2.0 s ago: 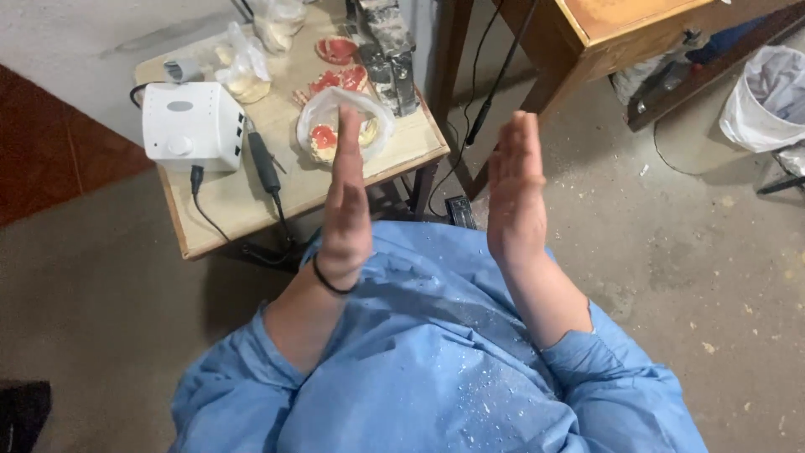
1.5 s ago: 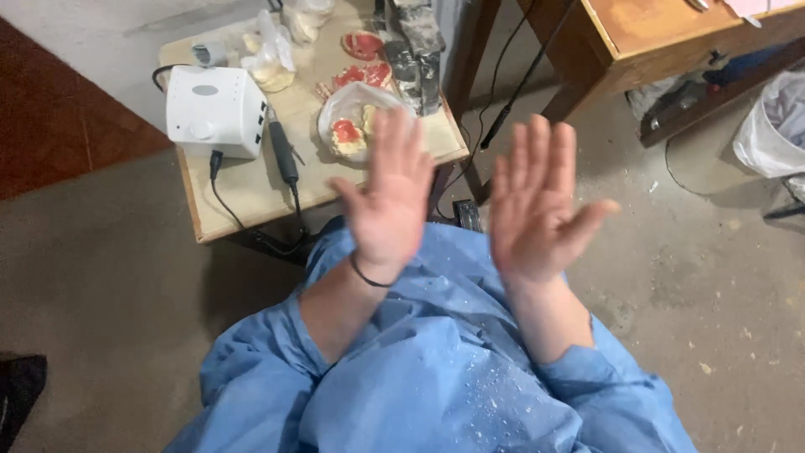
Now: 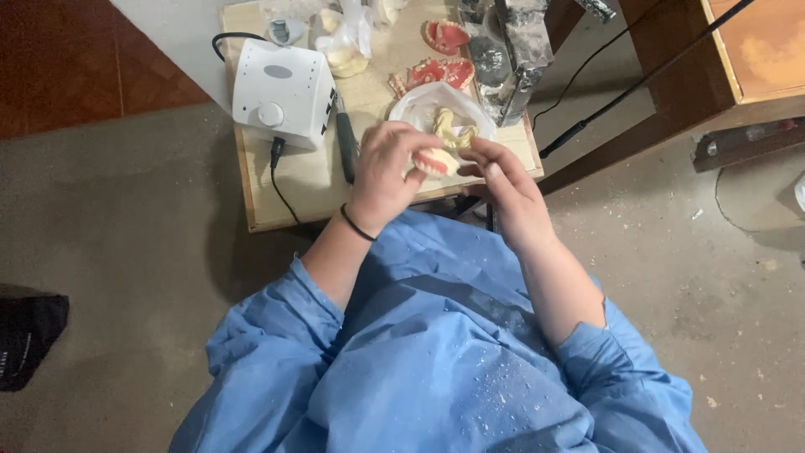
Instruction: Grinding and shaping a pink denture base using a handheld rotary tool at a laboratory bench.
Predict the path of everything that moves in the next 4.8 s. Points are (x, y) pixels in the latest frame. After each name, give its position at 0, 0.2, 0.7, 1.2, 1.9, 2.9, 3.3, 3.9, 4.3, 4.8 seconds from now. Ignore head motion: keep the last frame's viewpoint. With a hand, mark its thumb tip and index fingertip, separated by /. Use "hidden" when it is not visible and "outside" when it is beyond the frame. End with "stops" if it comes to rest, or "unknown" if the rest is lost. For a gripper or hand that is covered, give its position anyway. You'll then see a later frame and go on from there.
pink denture: (429, 164) (443, 183) (455, 174) (447, 189) (443, 195) (436, 205) (414, 189) (364, 187) (315, 192) (329, 183)
yellow plaster dental cast: (441, 160) (450, 172) (473, 157) (468, 177) (463, 191) (448, 197) (477, 174) (445, 111) (419, 142) (419, 142)
gray rotary handpiece: (346, 141) (346, 141) (346, 141) (346, 141) (346, 141) (346, 141) (346, 141) (346, 141) (346, 141) (365, 131)
thin metal bur: hidden hidden hidden hidden hidden hidden hidden (330, 89) (330, 89) (343, 79)
left hand: (430, 165)/(437, 138) (449, 175)/(452, 157) (436, 176)/(434, 154) (459, 202)/(453, 160) (450, 204)/(450, 187) (441, 223)/(446, 183) (418, 206)/(415, 163) (389, 218)/(375, 158) (335, 200)/(324, 169) (345, 191)/(337, 164)
right hand: (490, 168)/(473, 144) (469, 176)/(437, 162) (478, 181)/(488, 135) (453, 214)/(482, 139) (450, 215)/(465, 161) (439, 208)/(446, 173) (491, 169)/(480, 143) (421, 138)/(427, 127) (361, 158)/(366, 145) (364, 156)/(376, 123)

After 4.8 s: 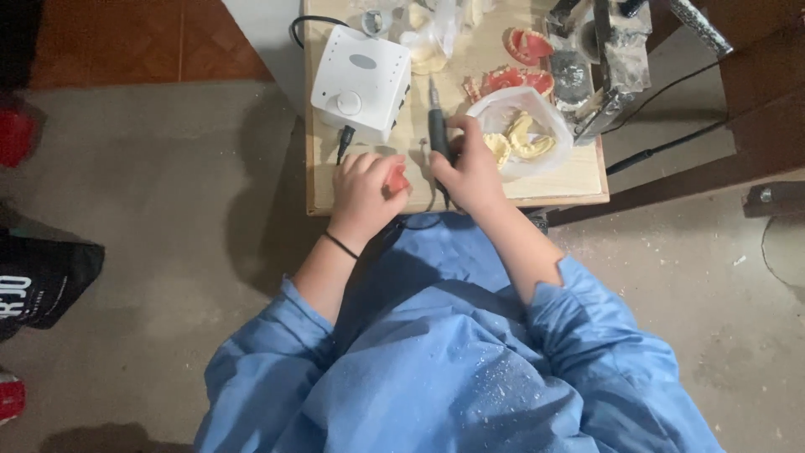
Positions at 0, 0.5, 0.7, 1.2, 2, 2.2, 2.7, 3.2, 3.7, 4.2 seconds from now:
pink denture: (396, 180) (409, 176) stops
gray rotary handpiece: (438, 132) (500, 197) (465, 214) (481, 253) (494, 228) (495, 227) (512, 225) (508, 234) (513, 240) (550, 228)
pink-tipped grinding bur: (425, 154) (425, 154) (425, 154) (425, 154) (446, 147) (451, 146) (466, 142) (492, 196) (499, 204) (556, 170)
thin metal bur: (430, 78) (488, 146) (439, 169) (461, 220) (437, 139) (438, 146) stops
thin metal bur: (441, 142) (449, 133) stops
left hand: (405, 188)/(403, 161) (464, 195)/(455, 172) (517, 210)/(519, 196) (462, 227)/(491, 228) (427, 143)/(421, 146) (430, 144)/(425, 142) (472, 140)/(465, 125) (492, 177)/(489, 167) (509, 200)/(506, 188) (390, 118)/(381, 62)
right hand: (433, 157)/(449, 125) (486, 224)/(494, 207) (464, 248)/(470, 240) (470, 294)/(478, 280) (471, 257)/(486, 256) (474, 256)/(489, 252) (494, 238)/(499, 215) (490, 244)/(495, 220) (505, 242)/(507, 246) (555, 219)/(528, 219)

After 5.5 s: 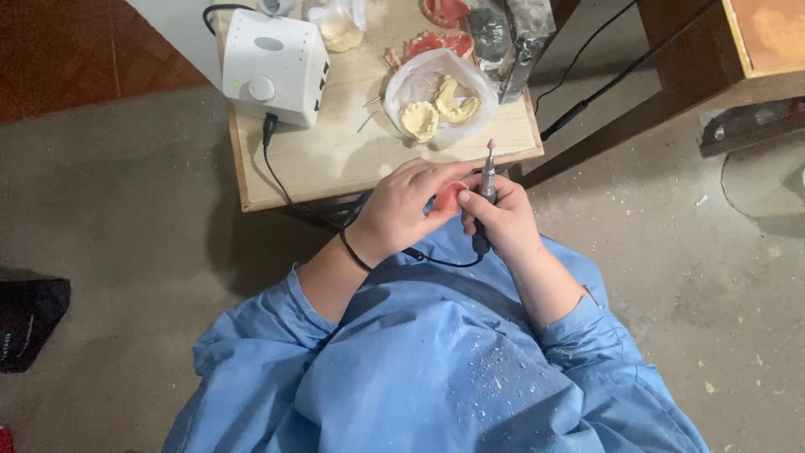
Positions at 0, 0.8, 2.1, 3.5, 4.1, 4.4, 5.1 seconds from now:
pink denture: (449, 196) (474, 197) (465, 200) stops
gray rotary handpiece: (485, 201) (503, 205) (531, 209) (525, 218) (526, 219) (525, 217) (519, 220)
pink-tipped grinding bur: (491, 147) (516, 150) (468, 186) (465, 189) stops
left hand: (460, 207)/(473, 163) (485, 218)/(486, 172) (471, 208)/(467, 173) (464, 206)/(462, 174) (463, 206)/(462, 173) (467, 204)/(460, 169) (471, 204)/(466, 171)
right hand: (460, 195)/(460, 192) (482, 194)/(479, 192) (472, 192)/(509, 205) (470, 193)/(501, 212) (470, 195)/(500, 212) (471, 192)/(502, 211) (472, 193)/(494, 214)

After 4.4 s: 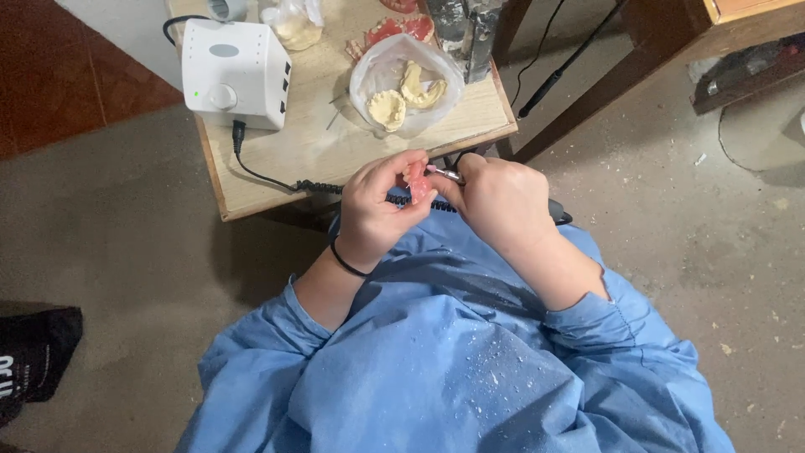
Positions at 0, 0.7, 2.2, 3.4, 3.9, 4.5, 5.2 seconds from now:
left hand: (433, 186)/(420, 152) (437, 186)/(425, 153) (421, 196)/(418, 162) (421, 199)/(420, 179) stops

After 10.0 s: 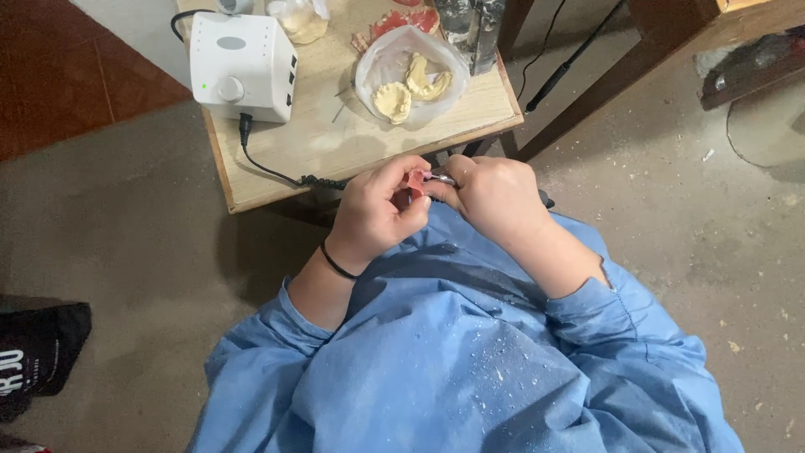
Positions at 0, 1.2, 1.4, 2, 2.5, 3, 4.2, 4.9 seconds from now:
pink denture: (415, 184) (423, 179) (428, 186) (435, 193) (432, 191) (434, 190) (436, 203) (440, 201)
gray rotary handpiece: (485, 189) (483, 183) (487, 189) (496, 202) (492, 206) (495, 202) (500, 207) (502, 202)
pink-tipped grinding bur: (428, 175) (481, 164) (487, 175) (506, 194) (512, 186) (517, 179) (511, 195) (508, 199)
left hand: (422, 193)/(427, 169) (427, 196)/(421, 157) (431, 198)/(424, 177) (443, 200)/(443, 179) (427, 193)/(439, 171) (430, 191)/(442, 160) (438, 212)/(447, 192) (453, 231)/(448, 169)
right hand: (431, 185)/(460, 181) (437, 185)/(453, 166) (438, 184)/(451, 173) (448, 193)/(455, 185) (454, 197)/(455, 189) (457, 195)/(458, 186) (458, 201)/(463, 193) (455, 192)/(462, 187)

